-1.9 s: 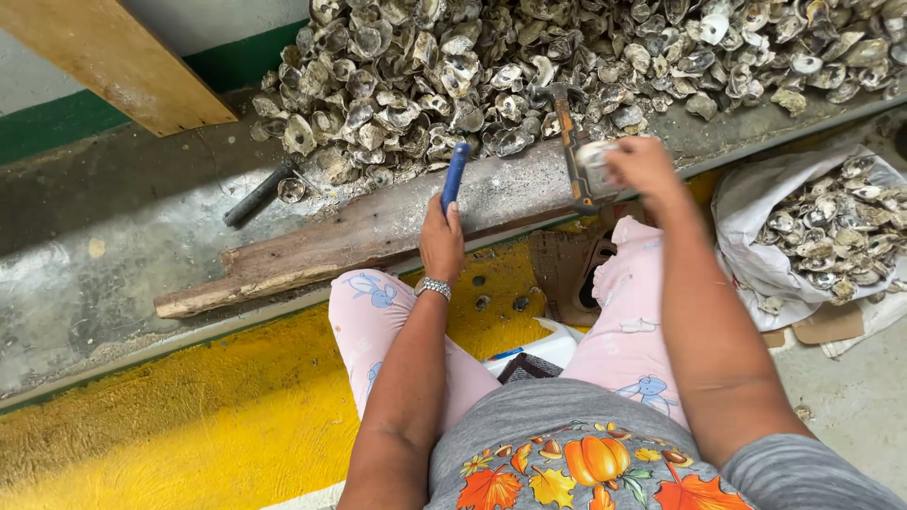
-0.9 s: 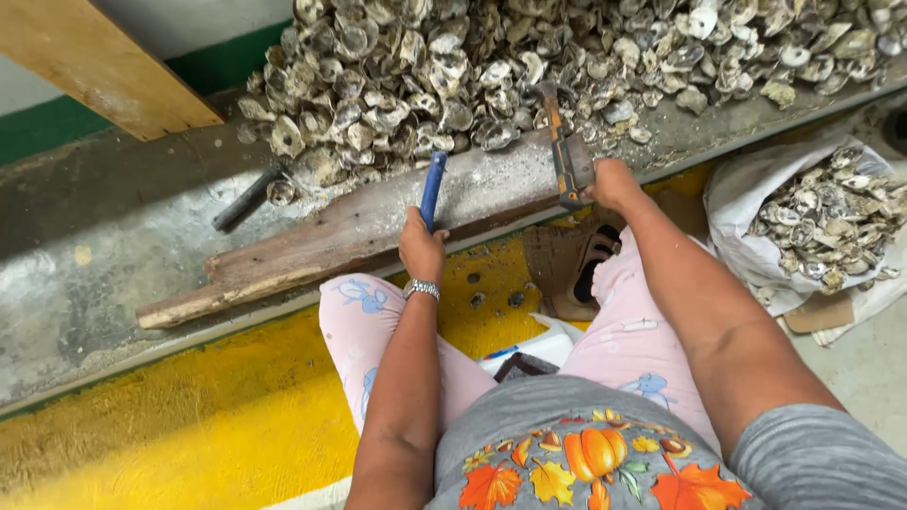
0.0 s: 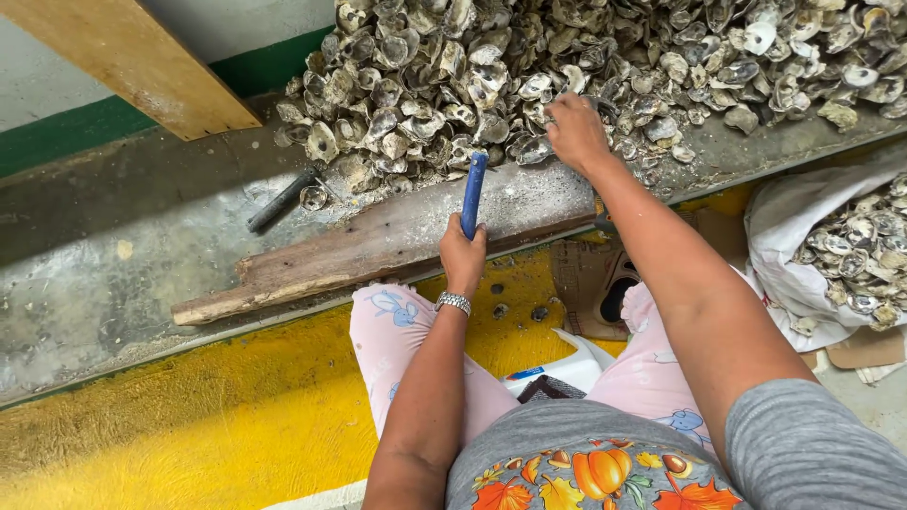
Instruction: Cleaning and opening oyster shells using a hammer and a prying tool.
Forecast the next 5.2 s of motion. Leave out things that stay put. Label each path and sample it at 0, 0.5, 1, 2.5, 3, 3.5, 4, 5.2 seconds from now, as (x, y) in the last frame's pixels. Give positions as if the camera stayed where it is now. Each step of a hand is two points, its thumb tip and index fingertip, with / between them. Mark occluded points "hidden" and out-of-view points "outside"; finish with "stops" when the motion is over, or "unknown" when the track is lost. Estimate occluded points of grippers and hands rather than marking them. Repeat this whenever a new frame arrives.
blue-handled prying tool: (472, 194) (468, 194) (459, 191) (501, 199) (502, 202) (500, 201) stops
claw hammer with orange and black handle: (598, 167) (598, 167) (598, 167) (591, 193) (572, 208) (573, 200) (583, 193) (593, 189)
white oyster shell: (544, 112) (561, 75) (549, 168) (514, 208) (514, 208) (514, 208) (514, 208) (515, 179)
left hand: (482, 225)/(469, 225) (478, 224)/(469, 224) (475, 221)/(456, 212) (493, 219)/(481, 212) (493, 222)/(480, 215) (492, 221)/(481, 219) (492, 226)/(478, 220) (487, 214)/(516, 219)
right hand: (551, 126)/(545, 115) (572, 77)/(570, 62) (553, 177)/(559, 153) (598, 239)/(607, 207) (580, 233)/(587, 204) (581, 231)/(586, 209) (583, 229)/(590, 205) (579, 200)/(597, 197)

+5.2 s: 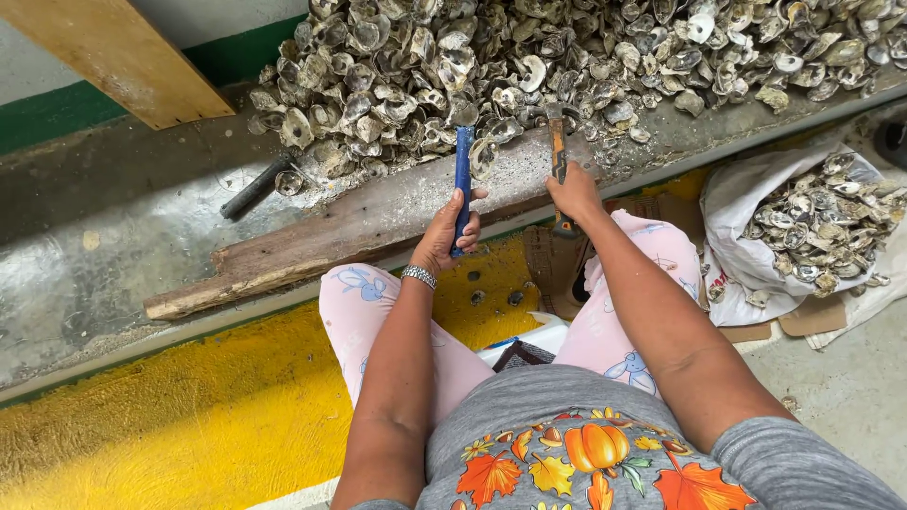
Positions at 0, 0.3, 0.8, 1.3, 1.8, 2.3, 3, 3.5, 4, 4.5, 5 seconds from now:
blue-handled prying tool: (463, 176) (472, 174) (477, 175) (478, 175) (434, 167) (468, 171) (440, 164) (433, 161) stops
white oyster shell: (483, 156) (504, 160) (513, 162) (522, 167) (544, 154) (611, 154) hidden hidden hidden hidden hidden
rough beige oyster shell: hidden hidden hidden hidden hidden hidden hidden hidden (507, 93) (528, 88) (494, 114)
left hand: (456, 189)/(486, 195) (472, 190)/(489, 199) (479, 195)/(481, 209) (479, 194)/(480, 208) (439, 181)/(445, 197) (466, 189)/(462, 202) (445, 184)/(442, 201) (440, 183)/(438, 196) (444, 183)/(442, 198) (440, 183)/(440, 199) (443, 180)/(434, 188)
right hand: (548, 178)/(565, 176) (507, 174)/(512, 142) (500, 175)/(506, 146) (509, 170)/(509, 158) (540, 168)/(531, 128) (608, 158)/(602, 149) (659, 215)/(655, 217) (557, 120)/(554, 116) (503, 110)/(502, 90) (541, 75)/(530, 69) (508, 110)/(502, 113)

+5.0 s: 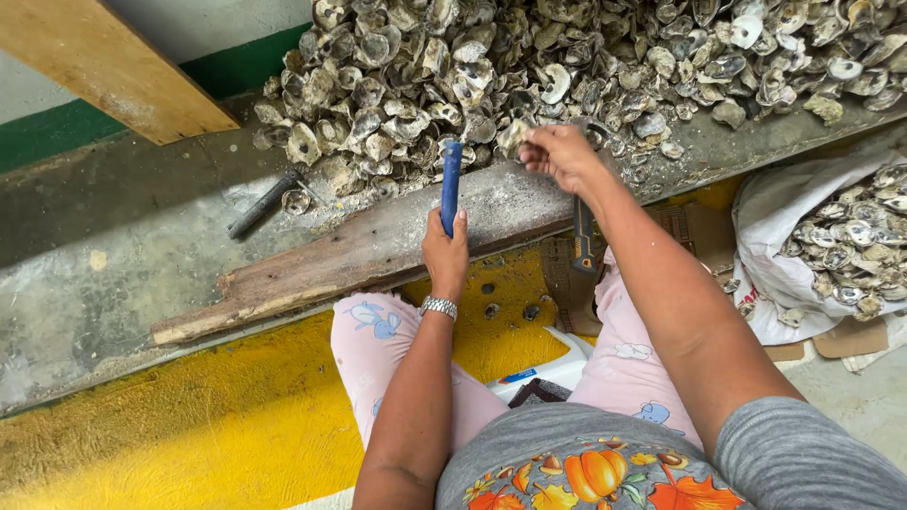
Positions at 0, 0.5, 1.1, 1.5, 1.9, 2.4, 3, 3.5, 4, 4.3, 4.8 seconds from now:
blue-handled prying tool: (451, 187) (439, 220) stops
claw hammer with orange and black handle: (582, 203) (582, 203) (594, 199) (565, 202) (546, 231) (540, 221) (547, 226) (547, 228) (551, 221) (548, 222) (545, 226)
rough beige oyster shell: (516, 136) (505, 201) (483, 209) (484, 205) (485, 201) (487, 195) (491, 201) (492, 206) (477, 198) (483, 208) (485, 202)
left hand: (462, 209)/(452, 215) (504, 221)/(483, 193) (478, 221)/(475, 197) (481, 216)/(472, 195) (484, 209)/(477, 189) (480, 205)/(476, 184) (478, 204)/(480, 186) (478, 206)/(478, 187) (470, 198)/(471, 187) (476, 202)/(480, 195) (480, 209)/(476, 194)
right hand: (531, 132)/(524, 135) (523, 189)/(521, 199) (584, 177)/(611, 158) (548, 190)/(547, 193) (522, 215)/(524, 204) (521, 212)/(527, 206) (521, 207)/(526, 204) (522, 208)/(529, 201) (527, 210)/(534, 216) (527, 211)/(533, 216) (524, 214)/(527, 210)

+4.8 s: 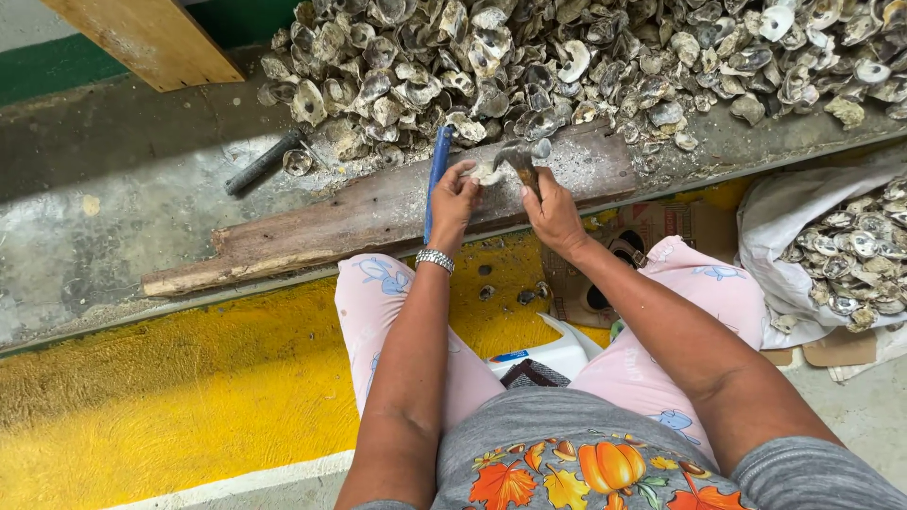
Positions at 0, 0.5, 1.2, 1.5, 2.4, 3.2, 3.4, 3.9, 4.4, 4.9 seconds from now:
blue-handled prying tool: (437, 178) (437, 178) (437, 178) (437, 178) (437, 178) (437, 178) (437, 178) (437, 178) (424, 193) (445, 177)
claw hammer with orange and black handle: (541, 200) (540, 208) (541, 200) (540, 201) (542, 202) (538, 196) (541, 189) (543, 187) (584, 210) (597, 292)
rough beige oyster shell: (483, 174) (486, 187) (486, 183) (487, 187) (488, 184) (486, 184) (486, 177) (487, 175) (500, 181) (500, 181)
left hand: (478, 181)/(475, 166) (481, 184)/(480, 185) (476, 185)/(471, 174) (476, 184)/(472, 172) (478, 186)/(473, 175) (478, 186)/(473, 175) (479, 187)/(473, 175) (482, 189)/(476, 175) (460, 192)/(461, 171) (443, 200)/(431, 193)
right hand: (522, 187)/(525, 185) (518, 194)/(524, 185) (517, 188)/(523, 181) (517, 187)/(527, 181) (514, 192)/(524, 184) (513, 190)/(524, 175) (515, 188)/(525, 168) (516, 185)/(527, 177) (563, 186)/(569, 146) (580, 277)/(585, 246)

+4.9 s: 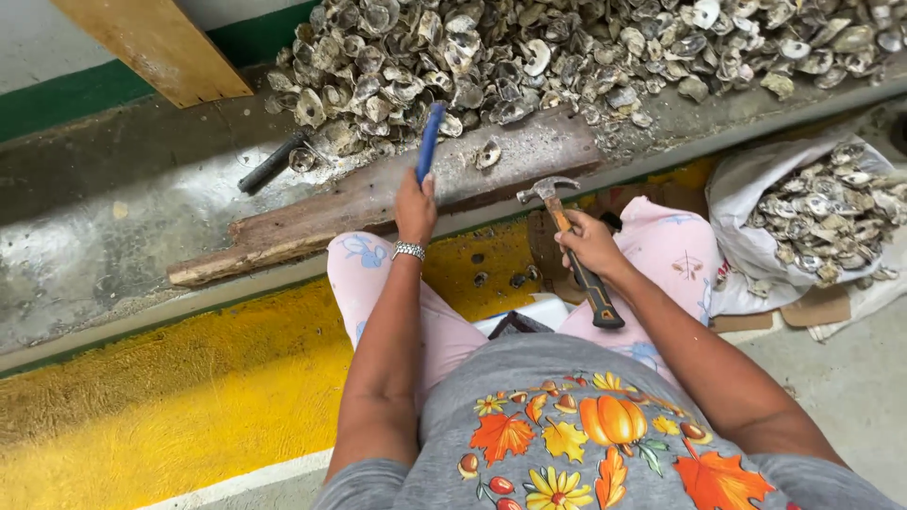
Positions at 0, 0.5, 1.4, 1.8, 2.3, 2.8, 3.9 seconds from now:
blue-handled prying tool: (427, 144) (456, 180) (452, 191) (455, 189) (441, 186) (451, 194) (444, 204)
claw hammer with orange and black handle: (572, 249) (565, 251) (522, 170) (521, 179) (548, 165) (553, 175) (553, 175)
rough beige oyster shell: (488, 153) (488, 153) (488, 153) (488, 153) (488, 153) (484, 159) (537, 181)
left hand: (427, 177)/(416, 172) (447, 203)/(437, 186) (450, 218)/(438, 200) (450, 218)/(439, 200) (437, 211)/(432, 205) (444, 219)/(433, 208) (440, 223)/(431, 211)
right hand: (557, 239)/(561, 213) (551, 240)/(557, 214) (509, 186)/(526, 141) (510, 187)/(510, 148) (528, 166)/(533, 142) (482, 167)/(482, 148) (538, 183)/(540, 165)

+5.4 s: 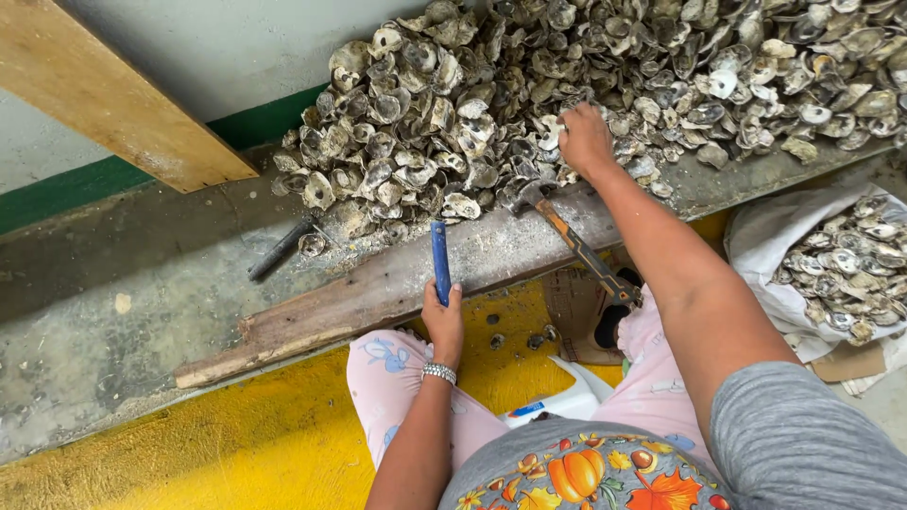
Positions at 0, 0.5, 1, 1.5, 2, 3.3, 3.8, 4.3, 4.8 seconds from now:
blue-handled prying tool: (441, 262) (445, 258) (444, 259) (438, 262) (444, 264) (449, 263) (447, 262) (469, 260) (476, 252)
flat white oyster shell: hidden hidden (529, 95) (586, 160) hidden hidden hidden hidden hidden
round gray oyster shell: hidden hidden hidden hidden hidden hidden (539, 151) (503, 256) (503, 256)
left hand: (456, 285)/(443, 279) (456, 280)/(445, 274) (457, 280)/(446, 274) (453, 285)/(440, 279) (458, 290)/(445, 283) (462, 286)/(449, 277) (460, 286)/(447, 280) (470, 283)/(463, 278) (473, 277)/(476, 272)
right hand: (563, 134)/(562, 124) (541, 89)/(545, 51) (550, 95)/(544, 90) (605, 140)/(601, 145) (681, 238)/(694, 227) (547, 148)/(551, 117) (549, 140)/(549, 128) (543, 241)/(548, 215) (563, 265)/(579, 251)

